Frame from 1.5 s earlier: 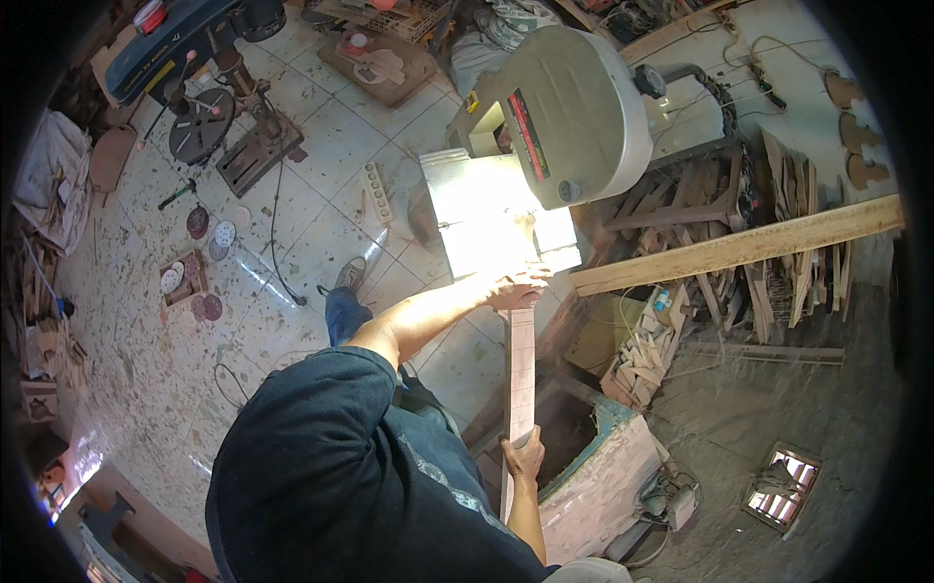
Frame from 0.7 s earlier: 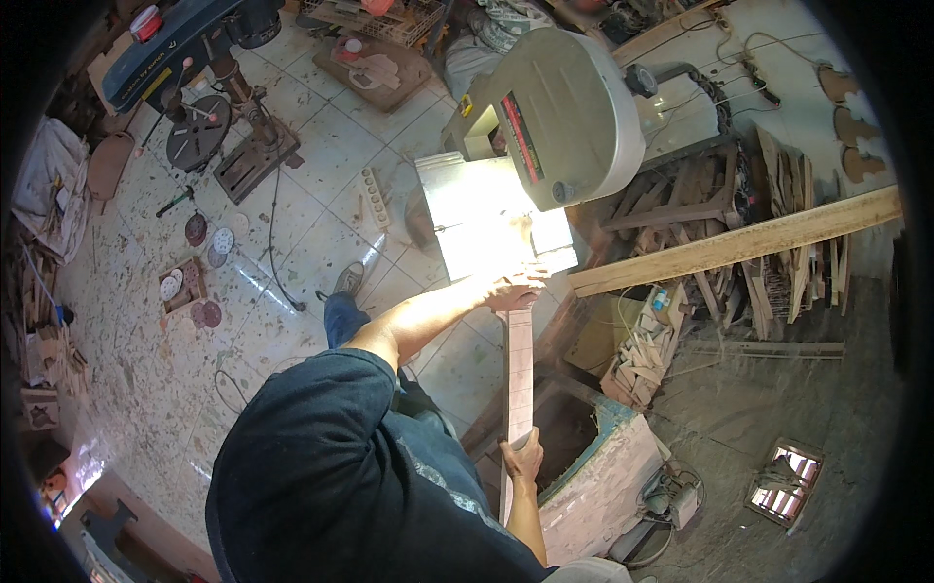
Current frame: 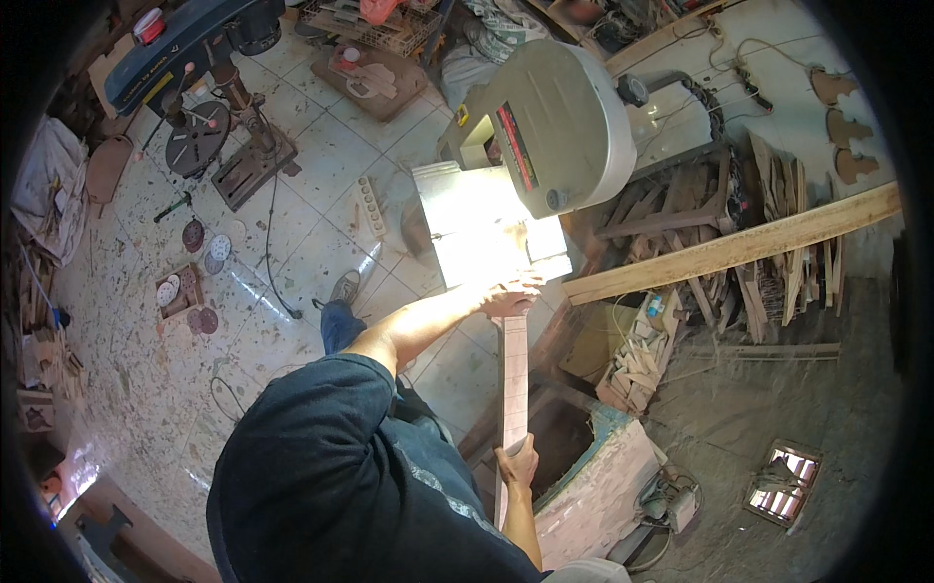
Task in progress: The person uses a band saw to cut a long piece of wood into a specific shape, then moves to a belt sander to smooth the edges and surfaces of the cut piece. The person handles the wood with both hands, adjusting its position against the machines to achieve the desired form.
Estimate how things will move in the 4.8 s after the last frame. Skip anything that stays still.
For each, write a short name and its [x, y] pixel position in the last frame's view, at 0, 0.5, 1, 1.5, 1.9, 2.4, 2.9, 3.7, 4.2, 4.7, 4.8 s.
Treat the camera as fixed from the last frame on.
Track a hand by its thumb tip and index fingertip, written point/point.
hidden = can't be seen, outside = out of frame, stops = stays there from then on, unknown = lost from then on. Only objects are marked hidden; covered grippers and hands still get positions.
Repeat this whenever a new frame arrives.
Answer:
wooden guitar neck blank: [515, 367] [511, 368] [476, 386] [470, 382] [457, 378] [444, 373] [445, 370] [447, 367] [444, 368] [436, 364] [435, 364]
left hand: [528, 306]/[535, 294] [525, 307]/[534, 296] [443, 277]/[446, 272] [469, 302]/[477, 290] [470, 314]/[495, 302] [463, 306]/[493, 295] [464, 304]/[492, 293] [470, 299]/[496, 292] [464, 300]/[494, 292] stops
right hand: [498, 448]/[521, 439] [488, 447]/[513, 440] [447, 459]/[472, 459] [436, 459]/[462, 455] [414, 457]/[443, 459] [396, 447]/[424, 454] [397, 443]/[424, 451] [398, 441]/[425, 447] [391, 440]/[418, 448] [378, 433]/[405, 444] [377, 434]/[405, 444]

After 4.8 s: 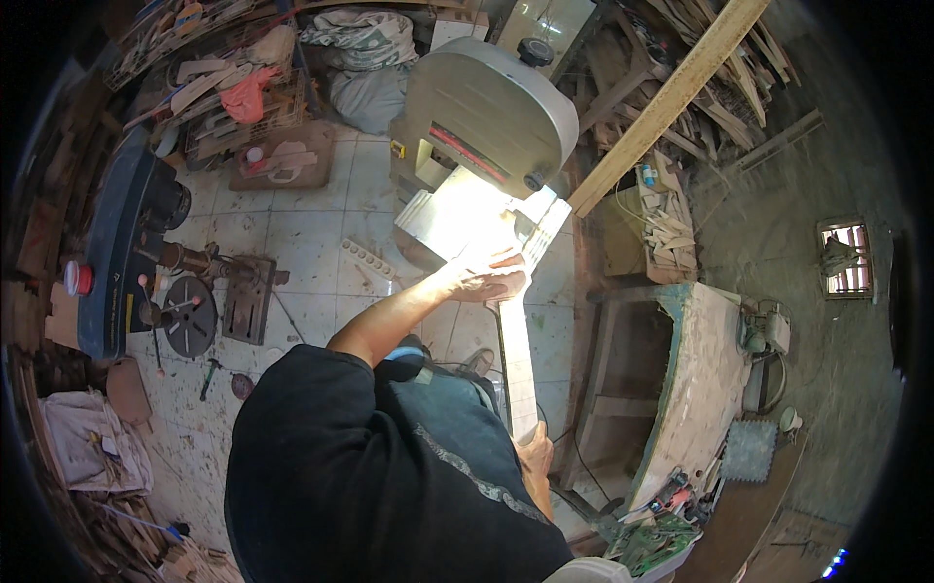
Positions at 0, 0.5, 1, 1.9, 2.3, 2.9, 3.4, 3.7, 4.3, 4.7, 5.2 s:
right hand: [507, 436]/[533, 429] [505, 436]/[531, 430] [502, 436]/[528, 432] [483, 441]/[510, 437] [481, 441]/[508, 437] [479, 439]/[506, 437] [480, 439]/[507, 437] [480, 439]/[506, 436] [484, 438]/[511, 436] [495, 436]/[521, 433] [502, 435]/[527, 432]

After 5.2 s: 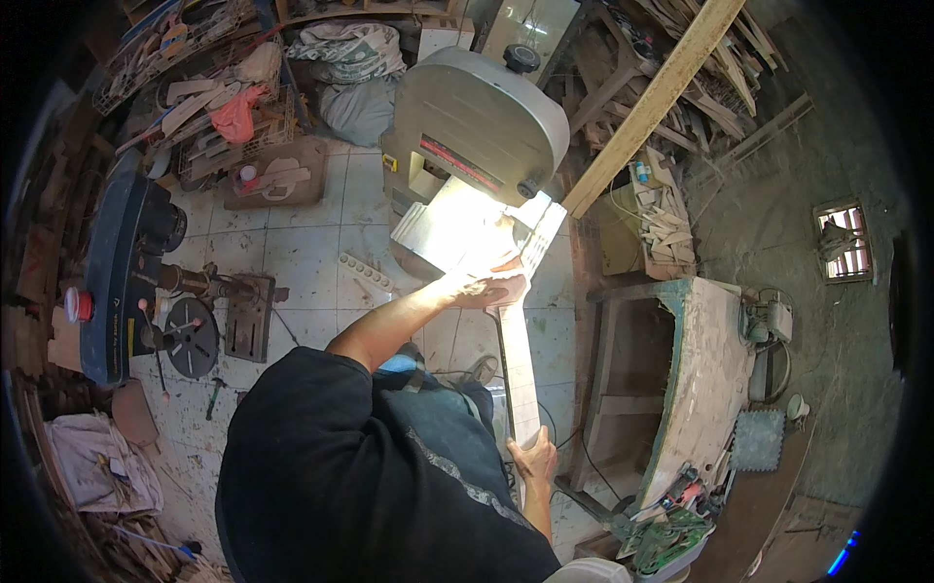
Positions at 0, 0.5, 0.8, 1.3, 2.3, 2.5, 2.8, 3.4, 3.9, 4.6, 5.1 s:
wooden guitar neck blank: [518, 359] [519, 358] [520, 357] [521, 355] [521, 355] [519, 354] [520, 353] [531, 377] [516, 413] [506, 447] [467, 510]
left hand: [503, 296]/[522, 274] [506, 291]/[522, 271] [507, 290]/[524, 268] [508, 287]/[526, 264] [507, 286]/[525, 263] [504, 286]/[521, 263] [504, 290]/[522, 267] [409, 207]/[395, 190] [398, 175]/[390, 167] [322, 300]/[306, 271] [307, 386]/[304, 352]
right hand: [510, 442]/[534, 437] [511, 440]/[536, 435] [512, 440]/[536, 435] [513, 439]/[537, 434] [513, 438]/[537, 433] [512, 437]/[537, 432] [512, 438]/[537, 433] [504, 456]/[530, 457] [477, 477]/[508, 478] [469, 507]/[498, 506] [424, 549]/[440, 553]

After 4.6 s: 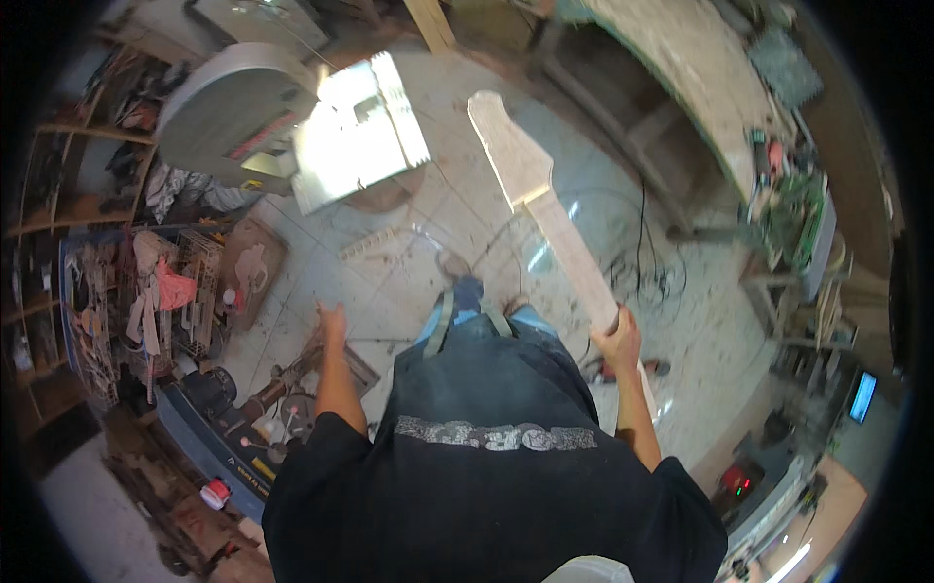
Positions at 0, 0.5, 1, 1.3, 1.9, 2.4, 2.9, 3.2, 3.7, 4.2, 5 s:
wooden guitar neck blank: [571, 251] [606, 332] [587, 386] [588, 381] [602, 354] [601, 327] [633, 351] [625, 345] [583, 318] [558, 355] [564, 374]
left hand: [342, 302]/[315, 299] [396, 364]/[373, 345] [423, 318]/[402, 291] [409, 345]/[382, 324] [416, 333]/[401, 313] [501, 251]/[487, 238] [403, 254]/[402, 260] [310, 255]/[311, 258] [274, 205]/[256, 209] [269, 188]/[264, 189] [273, 219]/[268, 207]
right hand: [593, 330]/[616, 306] [602, 398]/[619, 389] [575, 425]/[581, 423] [582, 413]/[584, 413] [593, 390]/[599, 384] [577, 402]/[582, 404] [611, 357]/[612, 360] [604, 353]/[606, 356] [586, 358]/[591, 364] [543, 399]/[547, 406] [540, 410]/[551, 417]

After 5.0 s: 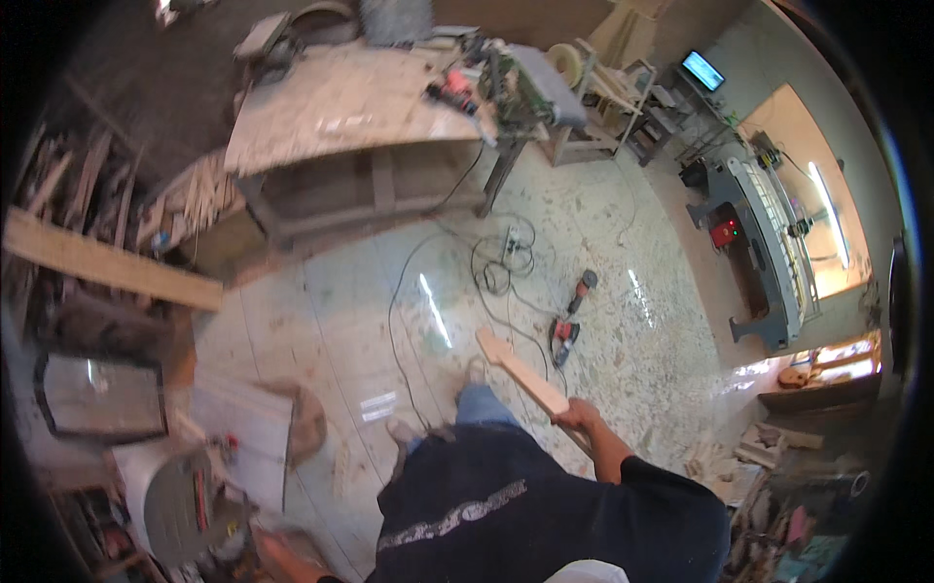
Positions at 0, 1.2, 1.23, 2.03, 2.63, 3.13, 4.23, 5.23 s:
wooden guitar neck blank: [536, 386] [575, 292] [576, 291] [591, 261] [642, 168] [615, 141] [607, 144] [601, 142]
left hand: [268, 525]/[256, 521] [387, 261]/[379, 262] [391, 253]/[383, 254] [419, 207]/[413, 210] [481, 60]/[482, 64] [557, 51]/[550, 50] [575, 76]/[579, 72] [574, 78]/[580, 72]
right hand: [553, 423]/[568, 414] [571, 331]/[579, 335] [570, 329]/[578, 333] [573, 298]/[578, 305] [644, 224]/[663, 218] [652, 199]/[664, 172] [647, 204]/[660, 171] [641, 208]/[653, 169]

